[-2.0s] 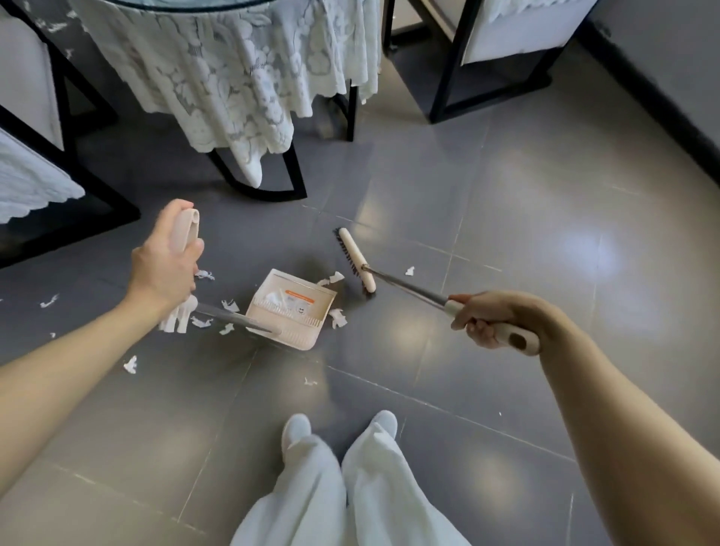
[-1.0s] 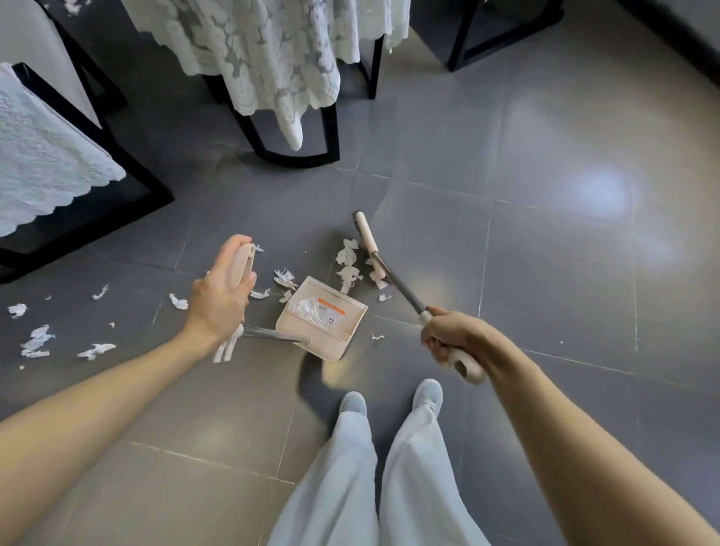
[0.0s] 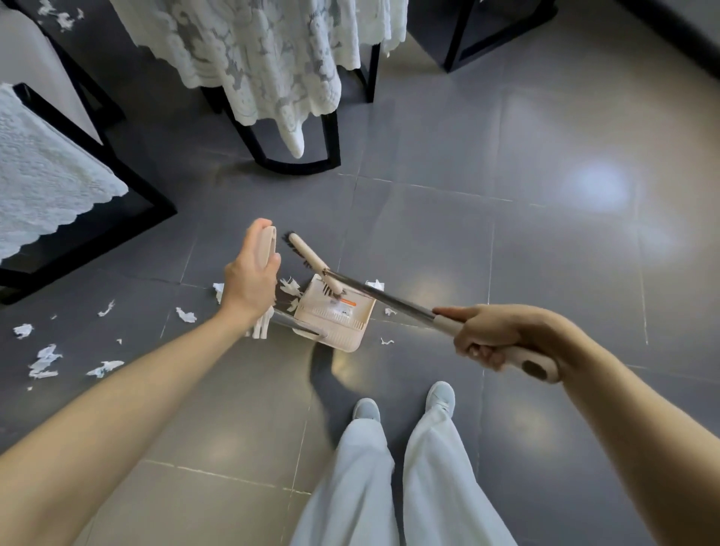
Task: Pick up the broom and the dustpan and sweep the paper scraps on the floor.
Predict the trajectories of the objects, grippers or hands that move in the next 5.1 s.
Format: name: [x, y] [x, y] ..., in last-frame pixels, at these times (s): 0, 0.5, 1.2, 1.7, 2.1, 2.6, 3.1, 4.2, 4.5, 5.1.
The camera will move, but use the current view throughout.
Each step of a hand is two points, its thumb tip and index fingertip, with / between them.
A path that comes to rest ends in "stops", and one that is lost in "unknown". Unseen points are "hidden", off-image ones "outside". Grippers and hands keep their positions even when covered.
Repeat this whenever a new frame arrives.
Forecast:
broom with metal handle: [377, 295] [423, 308] [444, 414] [435, 498] [366, 529] [250, 370] [198, 388] [206, 482] [190, 446] [159, 312]
long-handled beige dustpan: [332, 314] [345, 346] [361, 435] [371, 529] [333, 545] [169, 456] [120, 429] [154, 504] [135, 513] outside
left hand: [271, 253]/[274, 227] [293, 281]/[301, 251] [290, 367]/[301, 337] [301, 460]/[313, 435] [235, 486]/[244, 466] [75, 415]/[61, 382] [63, 370]/[53, 337] [54, 447]/[54, 407] outside outside
right hand: [463, 344]/[425, 309] [483, 380]/[456, 337] [503, 500]/[474, 449] outside/[446, 544] outside [293, 432]/[288, 430] [251, 449]/[241, 437] outside/[266, 539] [269, 515]/[248, 501] [208, 366]/[203, 351]

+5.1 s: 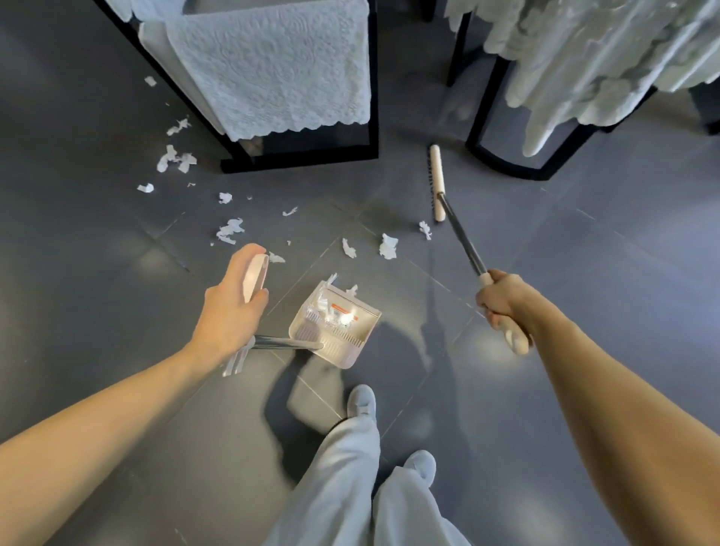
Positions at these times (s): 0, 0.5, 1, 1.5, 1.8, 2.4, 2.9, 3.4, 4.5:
broom with metal handle: [461, 234] [368, 256] [363, 317] [313, 294] [243, 240] [185, 257] [247, 284] [186, 321] [43, 208]
long-handled beige dustpan: [333, 325] [304, 302] [302, 341] [223, 363] [131, 324] [89, 297] [106, 328] [75, 334] outside
white paper scrap: [388, 245] [359, 257] hidden hidden hidden hidden hidden hidden hidden
white paper scrap: [231, 231] [231, 231] [231, 231] [231, 231] [231, 231] [231, 231] [231, 231] [231, 231] [10, 211]
left hand: [258, 291]/[270, 253] [233, 269]/[237, 232] [211, 292]/[212, 250] [117, 324]/[112, 285] [48, 286]/[44, 247] [25, 258]/[27, 218] [15, 274]/[9, 234] outside outside
right hand: [485, 301]/[478, 286] [425, 306]/[405, 292] [455, 368]/[421, 333] [395, 342]/[371, 310] [291, 287]/[286, 276] [218, 297]/[221, 284] [271, 352]/[275, 324] [199, 380]/[192, 377] [53, 258]/[55, 260]

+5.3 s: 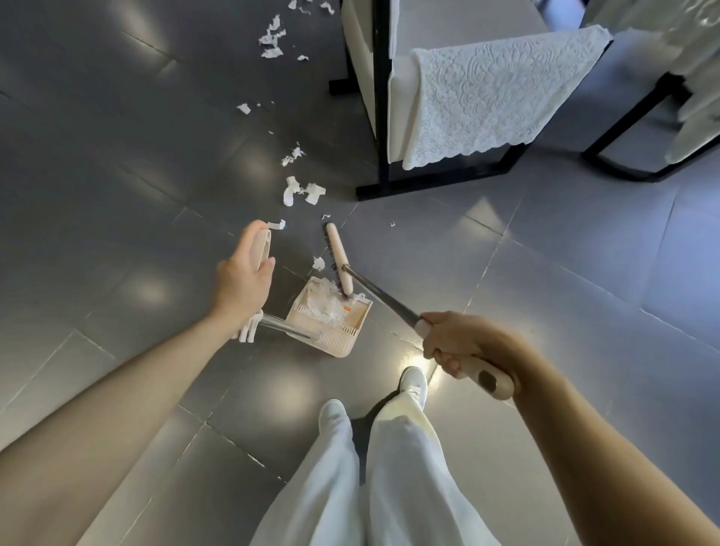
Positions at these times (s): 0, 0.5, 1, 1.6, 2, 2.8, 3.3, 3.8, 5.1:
broom with metal handle: [379, 294] [344, 263] [358, 279] [349, 330] [398, 250] [394, 195] [292, 134] [240, 130] [123, 93]
long-handled beige dustpan: [327, 317] [298, 307] [302, 311] [309, 334] [335, 274] [364, 204] [249, 167] [133, 120] [4, 5]
left hand: [269, 258]/[268, 225] [234, 251]/[231, 219] [241, 256]/[242, 225] [265, 261]/[266, 228] [284, 214]/[287, 182] [323, 134]/[325, 107] [202, 99]/[208, 68] [79, 57]/[82, 25] outside
right hand: [429, 351]/[414, 335] [385, 311]/[373, 298] [417, 339]/[396, 302] [406, 391]/[386, 375] [439, 311]/[425, 283] [433, 240]/[416, 228] [321, 192]/[314, 176] [249, 180]/[246, 179] [97, 130]/[112, 126]

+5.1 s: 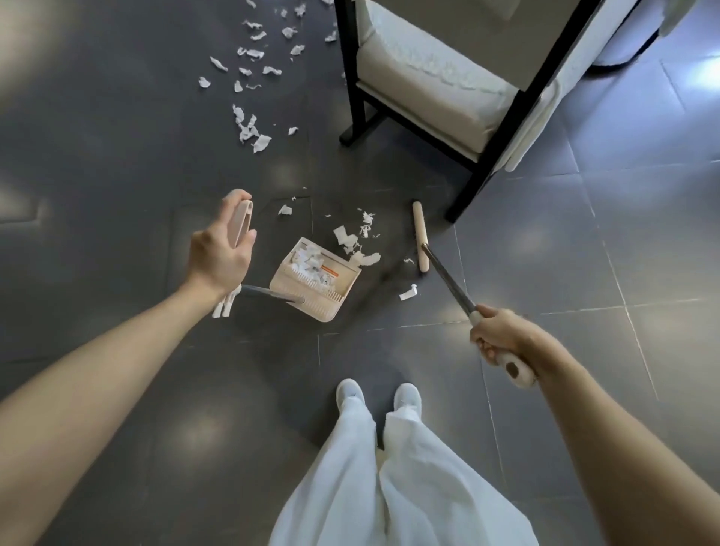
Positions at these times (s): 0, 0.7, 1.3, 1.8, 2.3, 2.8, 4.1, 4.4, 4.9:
broom with metal handle: [447, 278] [415, 282] [317, 320] [274, 277] [311, 237] [263, 267] [192, 156] [171, 173] [90, 203]
long-handled beige dustpan: [314, 279] [314, 303] [210, 316] [151, 303] [173, 279] [191, 271] [65, 193] [27, 189] [25, 182]
left hand: [252, 230]/[247, 197] [243, 255]/[238, 225] [154, 266]/[157, 232] [97, 247]/[100, 220] [131, 222]/[135, 197] [164, 192]/[166, 168] outside outside outside
right hand: [478, 329]/[463, 316] [442, 338]/[433, 314] [316, 375]/[318, 351] [272, 347]/[295, 314] [330, 292]/[333, 272] [292, 314]/[292, 289] [211, 197]/[211, 196] [186, 214]/[198, 199] [98, 236]/[117, 226]

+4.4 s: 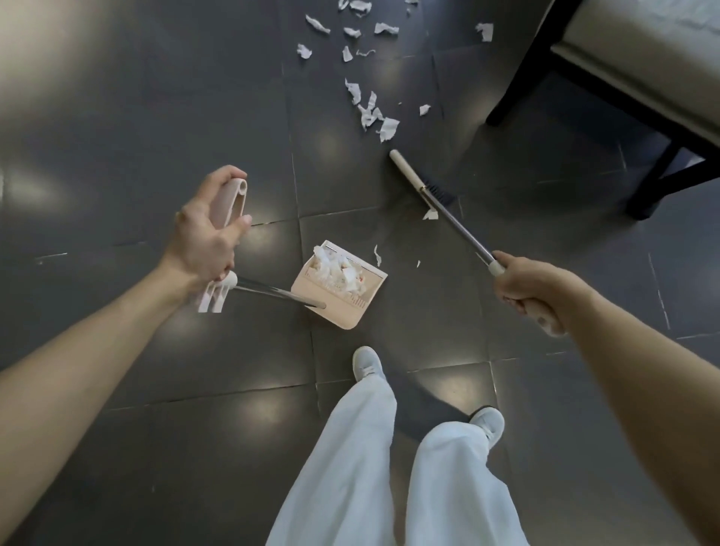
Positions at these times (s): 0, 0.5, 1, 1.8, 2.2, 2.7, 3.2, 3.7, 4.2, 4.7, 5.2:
broom with metal handle: [453, 222] [397, 290] [469, 273] [423, 271] [364, 276] [396, 98] outside [398, 1] outside outside outside
long-handled beige dustpan: [338, 285] [330, 272] [345, 278] [341, 283] [319, 269] [328, 144] outside outside outside outside outside
left hand: [244, 213]/[249, 179] [275, 201]/[282, 167] [276, 196]/[291, 162] [270, 212]/[283, 179] [247, 202]/[254, 169] [237, 84]/[237, 43] outside outside outside outside outside
right hand: [511, 292]/[490, 256] [457, 356]/[433, 319] [518, 365]/[502, 314] [472, 368]/[454, 315] [411, 346]/[391, 330] [453, 181]/[433, 141] [470, 35]/[463, 41] [409, 49]/[416, 59] [301, 34]/[315, 38] outside outside

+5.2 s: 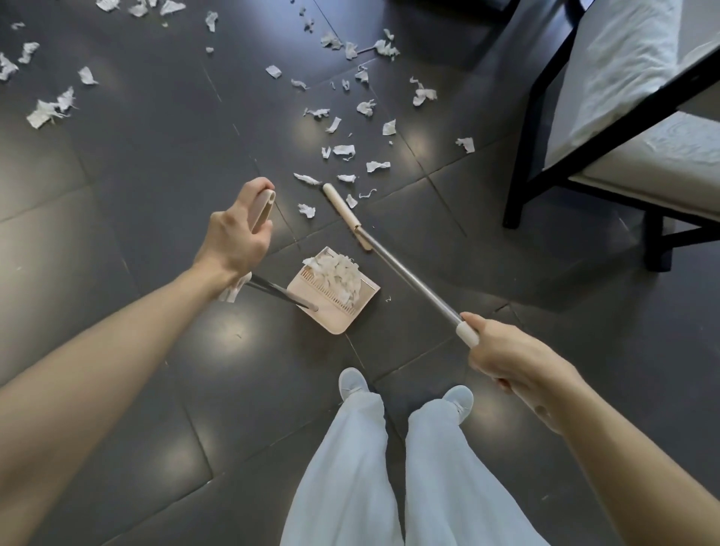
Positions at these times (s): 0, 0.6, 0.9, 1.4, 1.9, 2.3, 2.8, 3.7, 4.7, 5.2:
broom with metal handle: [405, 274] [394, 303] [445, 328] [431, 399] [392, 330] [350, 284] [319, 307] [255, 228] outside outside
long-handled beige dustpan: [332, 290] [340, 306] [368, 342] [370, 393] [292, 356] [255, 318] [241, 309] [194, 264] outside outside
left hand: [268, 218]/[274, 189] [281, 229]/[287, 199] [303, 270]/[313, 239] [312, 306]/[326, 281] [242, 281]/[250, 252] [194, 237]/[199, 206] [185, 229]/[190, 198] [87, 211]/[82, 180] outside outside
right hand: [485, 349]/[459, 310] [473, 371]/[442, 340] [523, 429]/[492, 371] [467, 485]/[455, 463] [437, 427]/[426, 391] [388, 346]/[384, 339] [375, 400]/[367, 346] [309, 270]/[302, 266] outside outside

